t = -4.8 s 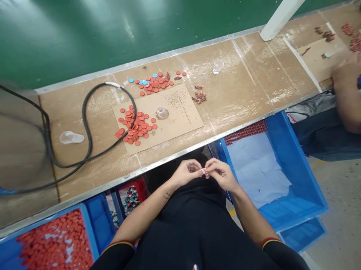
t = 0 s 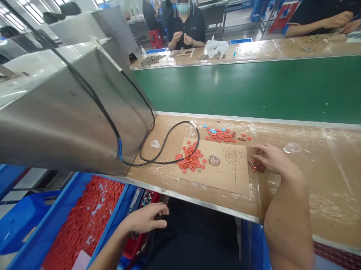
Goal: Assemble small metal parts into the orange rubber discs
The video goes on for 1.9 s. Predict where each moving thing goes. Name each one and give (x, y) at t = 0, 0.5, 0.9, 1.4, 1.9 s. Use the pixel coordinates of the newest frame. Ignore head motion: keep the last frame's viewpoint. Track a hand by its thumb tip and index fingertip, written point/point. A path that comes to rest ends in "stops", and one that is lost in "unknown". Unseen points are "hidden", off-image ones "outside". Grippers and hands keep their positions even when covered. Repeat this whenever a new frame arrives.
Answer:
orange rubber disc: hidden hidden (181, 154) (191, 133) (195, 134)
small metal part: hidden hidden hidden (257, 145) (230, 145)
left hand: (166, 222)/(167, 215) (181, 155)/(181, 155) (184, 153)/(184, 153) (194, 132)/(191, 129) (195, 137)/(192, 134)
right hand: (254, 154)/(250, 150) (259, 156)/(255, 156) (261, 160)/(255, 157) (259, 147)/(252, 147) (228, 146)/(232, 146)

